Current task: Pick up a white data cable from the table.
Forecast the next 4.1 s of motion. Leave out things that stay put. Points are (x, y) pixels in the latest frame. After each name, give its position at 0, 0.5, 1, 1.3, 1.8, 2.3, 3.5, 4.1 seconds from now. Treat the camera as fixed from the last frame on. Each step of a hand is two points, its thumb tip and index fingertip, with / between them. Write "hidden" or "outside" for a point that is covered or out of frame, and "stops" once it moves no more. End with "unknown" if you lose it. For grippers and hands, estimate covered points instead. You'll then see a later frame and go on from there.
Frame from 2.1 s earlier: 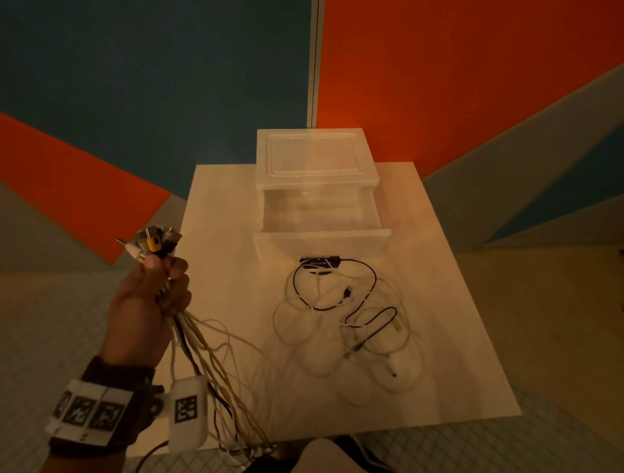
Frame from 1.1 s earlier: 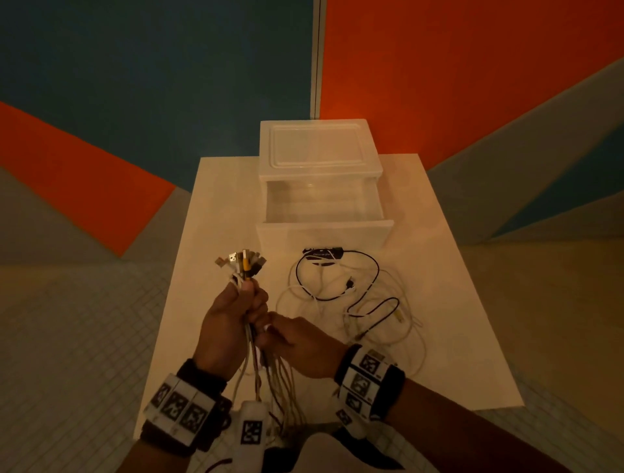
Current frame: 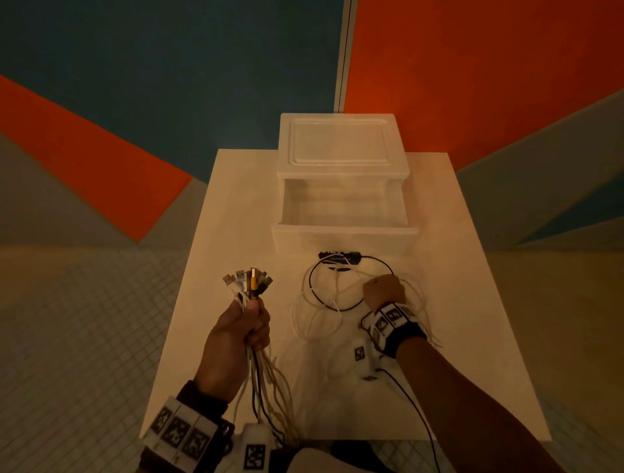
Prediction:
bundle of assorted cables: (255, 346) (264, 334) (280, 332) (285, 334) (237, 316) (269, 336) (275, 321) (184, 315)
white data cable: (339, 307) (372, 265) (305, 340) (309, 343) (296, 329) (299, 331) (310, 285) (277, 257)
left hand: (256, 304)/(262, 307) (266, 288)/(272, 294) (282, 284)/(298, 274) (286, 284)/(302, 282) (227, 264)/(234, 272) (275, 287)/(282, 302) (278, 272)/(292, 281) (174, 261)/(169, 272)
right hand: (371, 282)/(379, 286) (388, 194)/(394, 201) (285, 272)/(289, 272) (283, 273)/(292, 263) (310, 322)/(308, 337) (294, 290)/(298, 306) (307, 286)/(309, 294) (403, 273)/(400, 279)

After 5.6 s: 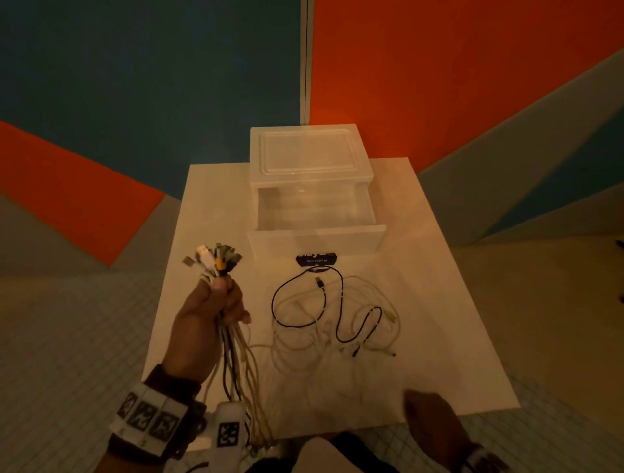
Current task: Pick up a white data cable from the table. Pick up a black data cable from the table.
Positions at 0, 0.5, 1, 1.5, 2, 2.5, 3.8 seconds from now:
bundle of assorted cables: (230, 330) (247, 342) (245, 348) (241, 337) (256, 324) (266, 321) (195, 327)
white data cable: (255, 349) (271, 374) hidden hidden hidden hidden hidden
black data cable: (328, 307) (328, 307) (296, 297) (292, 266) (315, 280) (334, 295) (310, 311)
left hand: (221, 281)/(228, 289) (243, 290)/(249, 302) (239, 303)/(245, 316) (238, 294)/(242, 306) (251, 280)/(255, 290) (261, 281)/(276, 272) (180, 280)/(189, 286)
right hand: (418, 393)/(410, 414) (286, 381)/(274, 379) (316, 271)/(320, 267) (316, 243)/(322, 244) (324, 250)/(313, 246) (260, 265)/(275, 274) (343, 299)/(340, 311)

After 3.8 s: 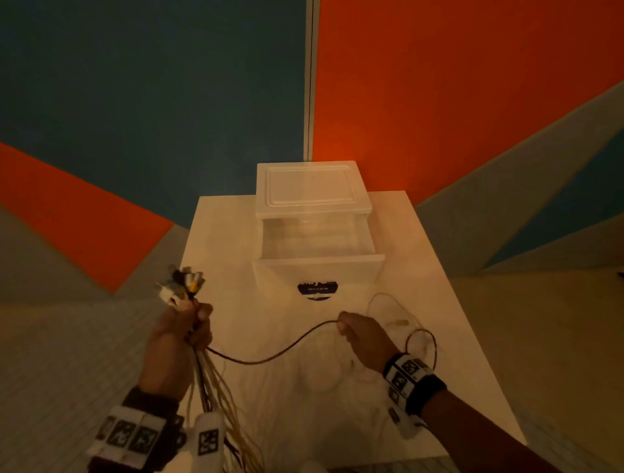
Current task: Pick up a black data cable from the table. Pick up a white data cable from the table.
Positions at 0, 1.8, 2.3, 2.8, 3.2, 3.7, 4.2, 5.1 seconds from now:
bundle of assorted cables: (200, 351) (196, 356) (241, 369) (238, 374) (246, 374) (262, 357) (275, 354) (204, 361)
black data cable: (310, 334) (290, 383) (298, 424) (285, 431) (290, 409) (292, 413) (296, 419) (275, 430)
white data cable: (322, 371) (322, 371) (322, 371) (322, 371) (306, 359) (307, 328) (302, 353) (294, 336)
left hand: (188, 305)/(197, 310) (186, 307)/(191, 316) (244, 323)/(248, 325) (238, 327)/(241, 329) (249, 331)/(250, 335) (264, 323)/(267, 320) (279, 316)/(285, 309) (200, 318)/(197, 322)
right hand: (343, 327)/(340, 339) outside (341, 404)/(336, 394) (324, 396)/(312, 390) (316, 345)/(324, 336) (320, 287)/(314, 293) (281, 297)/(287, 298) (357, 328)/(352, 336)

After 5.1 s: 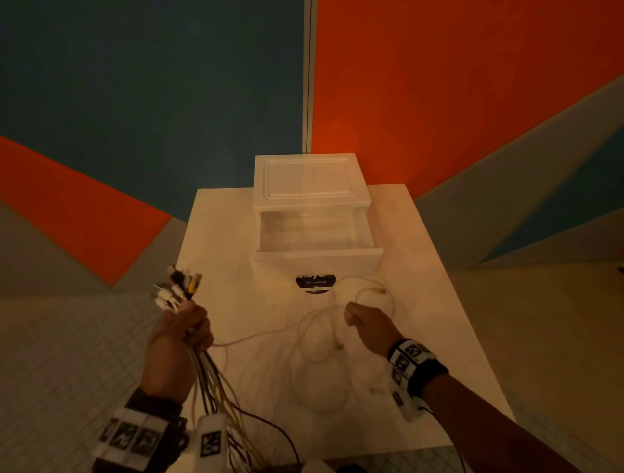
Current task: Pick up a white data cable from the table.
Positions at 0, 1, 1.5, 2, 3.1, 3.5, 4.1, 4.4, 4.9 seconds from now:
bundle of assorted cables: (200, 353) (198, 357) (220, 363) (244, 371) (272, 353) (284, 342) (298, 338) (295, 341) (266, 336)
black data cable: (268, 422) (262, 427) (269, 432) (276, 438) (300, 412) (307, 418) stops
white data cable: (288, 329) (295, 299) (281, 337) (260, 392) (302, 312) hidden hidden hidden hidden
white data cable with yellowish plug: (366, 293) (366, 293) (366, 293) (366, 293) (352, 292) (351, 296) (368, 291) (368, 304) (310, 340)
left hand: (195, 311)/(192, 314) (189, 307)/(182, 324) unknown
right hand: (355, 321)/(349, 329) (384, 298)/(385, 312) outside (355, 412)/(351, 408) (351, 293)/(365, 290) (360, 299)/(370, 289) (313, 304)/(310, 314) (308, 319)/(305, 328) (319, 343)/(326, 356)

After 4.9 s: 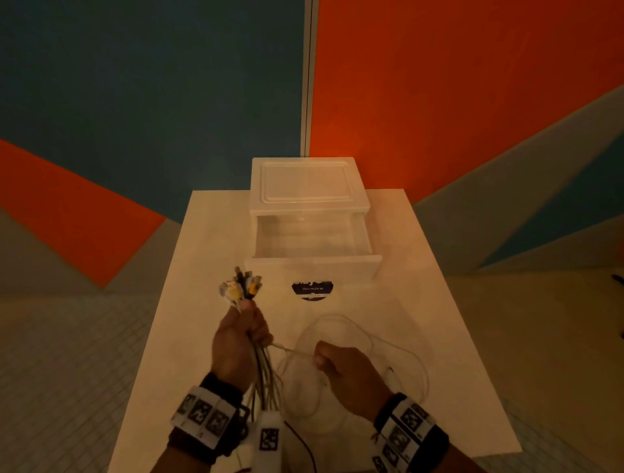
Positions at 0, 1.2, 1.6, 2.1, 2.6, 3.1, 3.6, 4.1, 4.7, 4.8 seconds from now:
bundle of assorted cables: (260, 349) (154, 353) (178, 355) (180, 365) (211, 374) (263, 358) (268, 362) (218, 356) (262, 358) (268, 361)
black data cable: (300, 439) (228, 436) (229, 443) (231, 444) (241, 456) (247, 454) (253, 453) (259, 451) hidden hidden
white data cable with yellowish plug: (307, 355) (271, 295) (235, 343) (251, 409) (244, 420) (284, 389) (287, 388) (248, 386) hidden hidden
long white data cable: (395, 361) (395, 361) (395, 361) (395, 361) (372, 365) (310, 363) (304, 372) (292, 372) (299, 354) (297, 357)
left hand: (249, 303)/(254, 313) (132, 307)/(130, 313) (163, 304)/(177, 299) (170, 314)/(180, 312) (207, 318)/(213, 328) (264, 312)/(271, 317) (267, 314)/(281, 314) (217, 311)/(211, 315) (269, 305)/(280, 313) (278, 308)/(284, 320)
right hand: (316, 356)/(323, 369) (387, 302)/(387, 316) unknown

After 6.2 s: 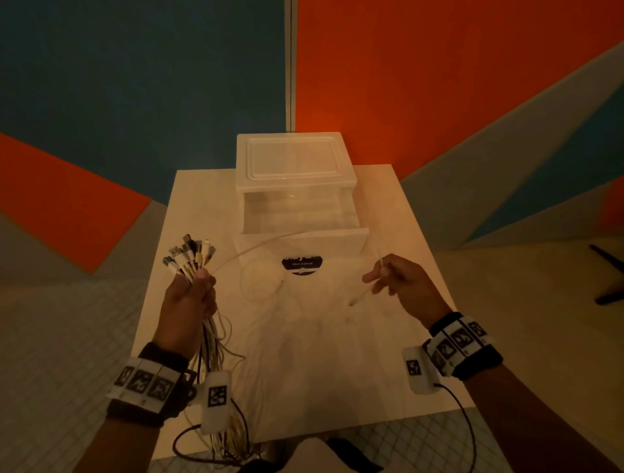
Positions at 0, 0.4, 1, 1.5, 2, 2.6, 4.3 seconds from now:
bundle of assorted cables: (208, 322) (211, 322) (232, 328) (241, 326) (236, 342) (244, 335) hidden
long white data cable: (302, 234) (342, 299) (275, 365) hidden hidden hidden hidden
left hand: (201, 270)/(204, 283) (206, 271)/(209, 280) (231, 277)/(233, 289) (247, 278)/(237, 286) (236, 295)/(232, 301) (242, 292)/(244, 298) unknown
right hand: (381, 268)/(377, 277) (393, 328)/(395, 339) (405, 412)/(404, 414) (241, 373)/(232, 368) (304, 382)/(285, 368) (318, 301)/(316, 301) unknown

